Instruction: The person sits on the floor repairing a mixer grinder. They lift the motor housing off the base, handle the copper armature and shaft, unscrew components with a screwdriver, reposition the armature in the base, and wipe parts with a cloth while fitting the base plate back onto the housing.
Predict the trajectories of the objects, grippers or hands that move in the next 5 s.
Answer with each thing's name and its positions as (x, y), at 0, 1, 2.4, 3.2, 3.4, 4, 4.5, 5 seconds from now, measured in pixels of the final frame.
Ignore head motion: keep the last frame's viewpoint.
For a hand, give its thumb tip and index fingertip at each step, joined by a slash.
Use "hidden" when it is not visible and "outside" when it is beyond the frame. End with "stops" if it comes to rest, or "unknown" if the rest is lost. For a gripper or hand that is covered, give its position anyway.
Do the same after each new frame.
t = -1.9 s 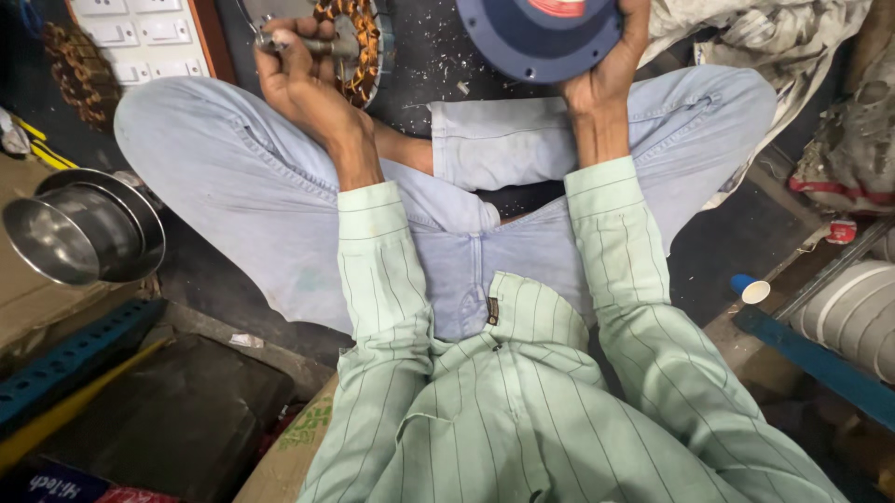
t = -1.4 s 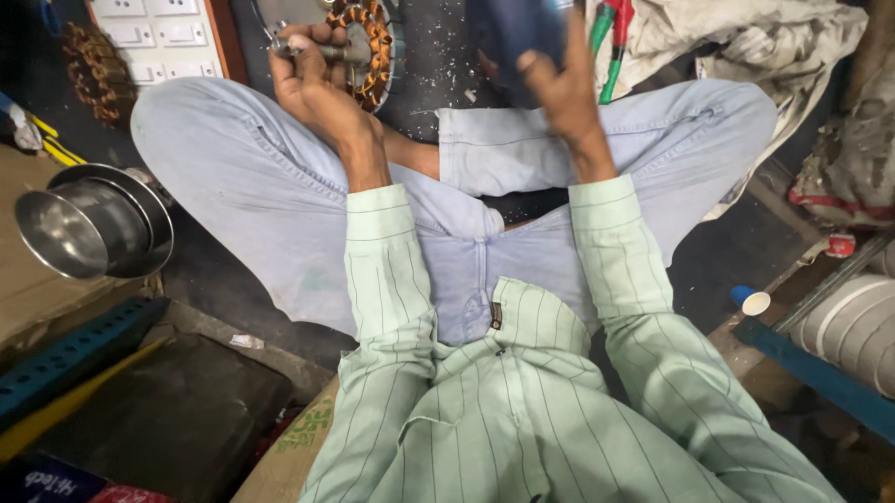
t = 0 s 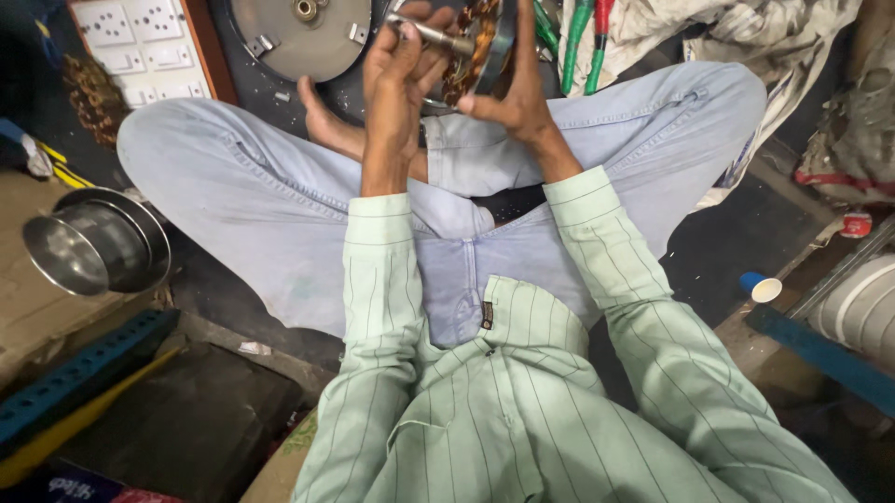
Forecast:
copper-wound armature with shaft: (478, 50) (479, 48) (473, 72) (460, 70) (462, 71) (463, 71) (457, 76) (465, 75)
left hand: (410, 35)/(422, 16) (434, 36)/(436, 27) (449, 31)/outside (407, 30)/(412, 23) (406, 30)/(413, 24) (407, 27)/(414, 20) (403, 32)/(411, 25) (412, 33)/(416, 26)
right hand: (466, 111)/(523, 0) (460, 114)/outside (542, 18)/(430, 51) (446, 122)/(492, 10) (446, 125)/(492, 17) (451, 123)/(492, 20) (443, 135)/(497, 20) (444, 132)/(496, 23)

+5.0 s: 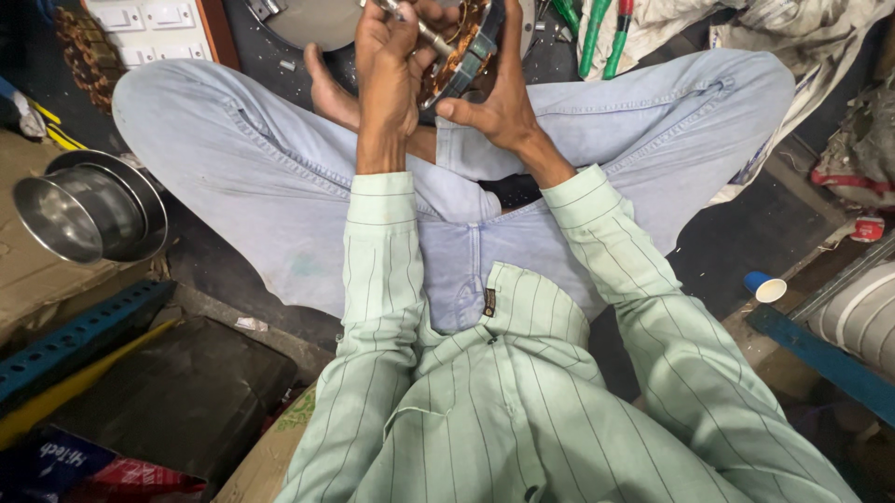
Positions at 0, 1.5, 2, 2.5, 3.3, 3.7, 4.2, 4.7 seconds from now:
copper-wound armature with shaft: (464, 53) (469, 49) (473, 45) (471, 52) (466, 54) (481, 41) (492, 33) (507, 33)
left hand: (409, 6)/outside (408, 7)/outside (450, 47)/(453, 36) (448, 45)/(447, 45) (444, 68)/(437, 60) (454, 58)/(463, 37) (466, 64)/(470, 45) (466, 51)/(478, 23)
right hand: (442, 113)/outside (486, 54)/(503, 1) (473, 73)/outside (467, 77)/outside (455, 101)/(491, 2) (487, 58)/outside (502, 50)/outside (565, 10)/(494, 24)

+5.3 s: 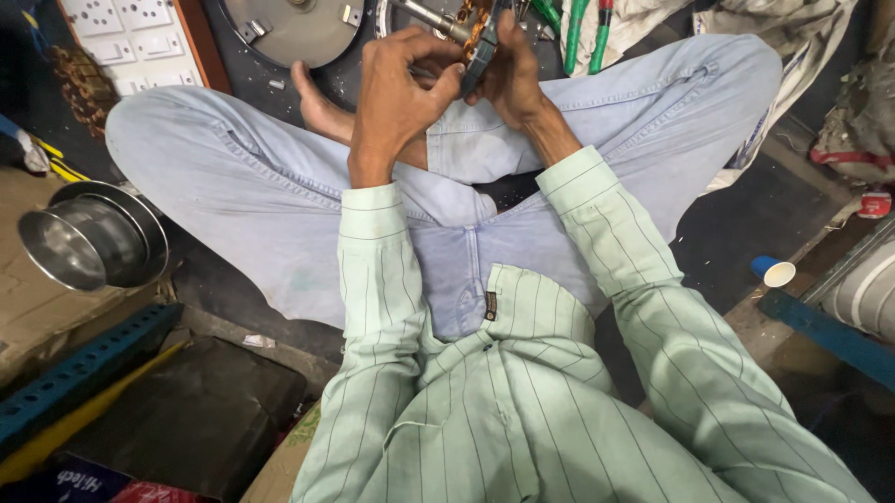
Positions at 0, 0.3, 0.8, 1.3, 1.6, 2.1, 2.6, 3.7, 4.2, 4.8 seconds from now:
copper-wound armature with shaft: (478, 39) (481, 32) (486, 26) (432, 17) (466, 25) (465, 41) (468, 36) (479, 18) (476, 19) (472, 28)
left hand: (456, 67)/(459, 49) (459, 57)/(460, 40) (476, 72)/(464, 23) (438, 36)/(418, 3) (473, 49)/(453, 19) (442, 54)/(440, 39) (444, 42)/(443, 29) (446, 28)/(449, 4) (455, 43)/(453, 13) (448, 45)/(450, 20)
right hand: (518, 24)/(459, 45) (521, 10)/(455, 31) outside/(463, 4) (456, 79)/outside (430, 95)/outside (442, 118)/outside (448, 111)/outside (459, 83)/outside (474, 70)/outside (472, 72)/outside

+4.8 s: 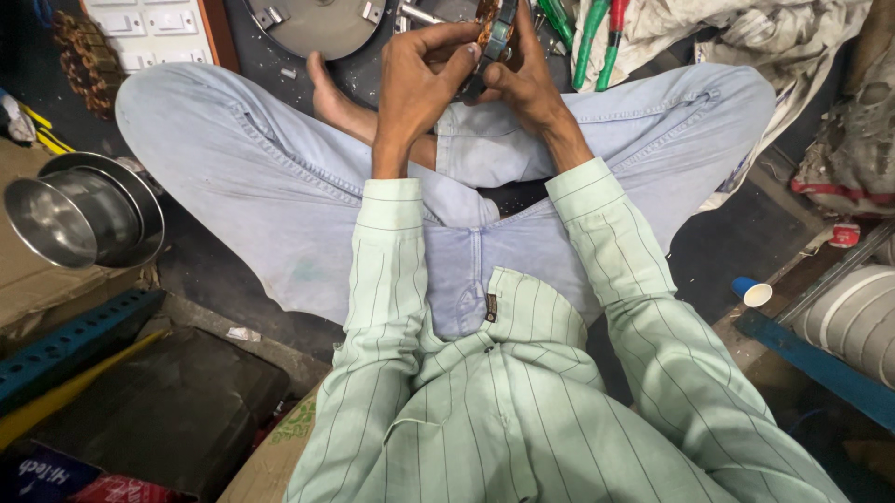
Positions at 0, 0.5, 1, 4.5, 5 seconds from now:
copper-wound armature with shaft: (494, 34) (495, 30) (498, 38) (478, 44) (464, 37)
green-handled screwdriver: (555, 20) (555, 20) (555, 20) (628, 9) (591, 9)
right hand: (491, 76)/outside (488, 71)/outside (535, 32)/(468, 36) outside (588, 5)/outside

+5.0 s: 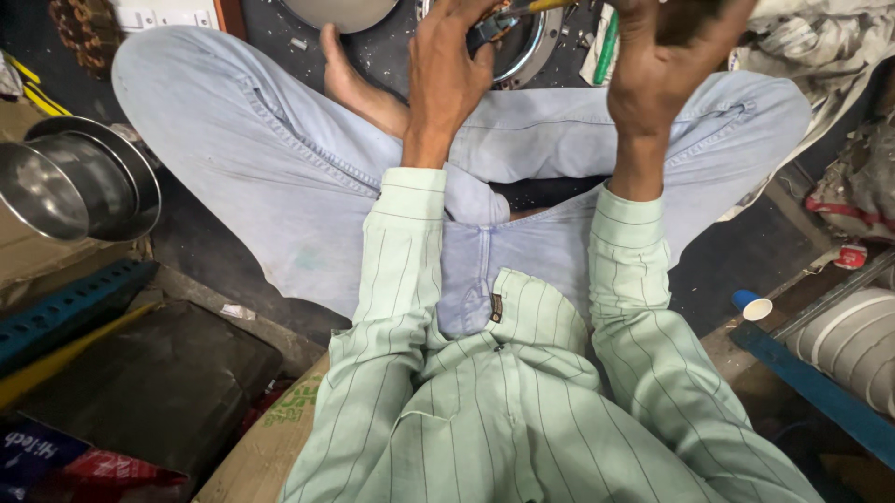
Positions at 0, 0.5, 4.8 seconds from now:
copper-wound armature with shaft: (495, 22) (498, 29) (516, 38)
left hand: (488, 43)/outside (498, 50)/(497, 3) (507, 55)/(508, 17)
right hand: (636, 1)/outside outside outside

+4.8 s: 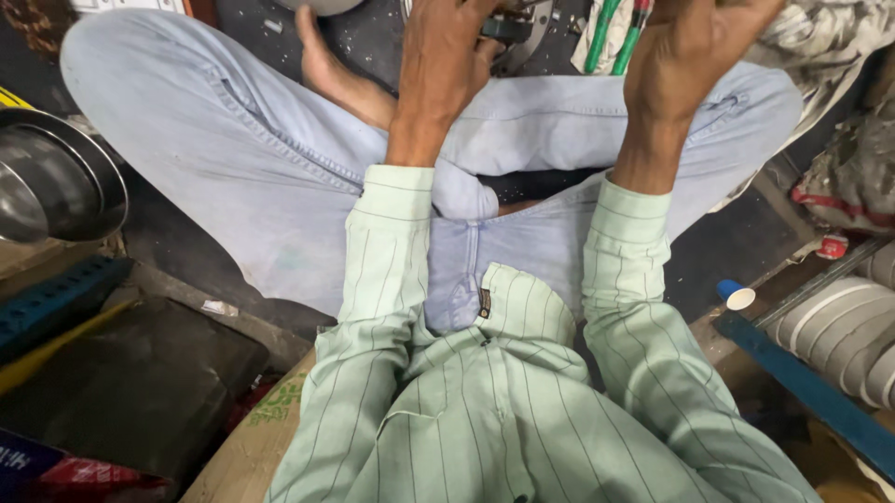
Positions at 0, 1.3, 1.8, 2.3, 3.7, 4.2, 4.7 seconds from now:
copper-wound armature with shaft: (503, 25) (471, 20) (496, 16) (494, 12) (486, 15) (494, 21) (494, 11)
green-handled screwdriver: hidden (526, 48) outside outside (569, 24) outside outside
left hand: (494, 43)/(495, 3) (480, 32)/outside (482, 40)/outside (498, 33)/outside (492, 32)/outside (490, 38)/outside (482, 29)/outside
right hand: outside (554, 31)/(561, 18) outside outside (549, 13)/outside (552, 5)/outside unknown

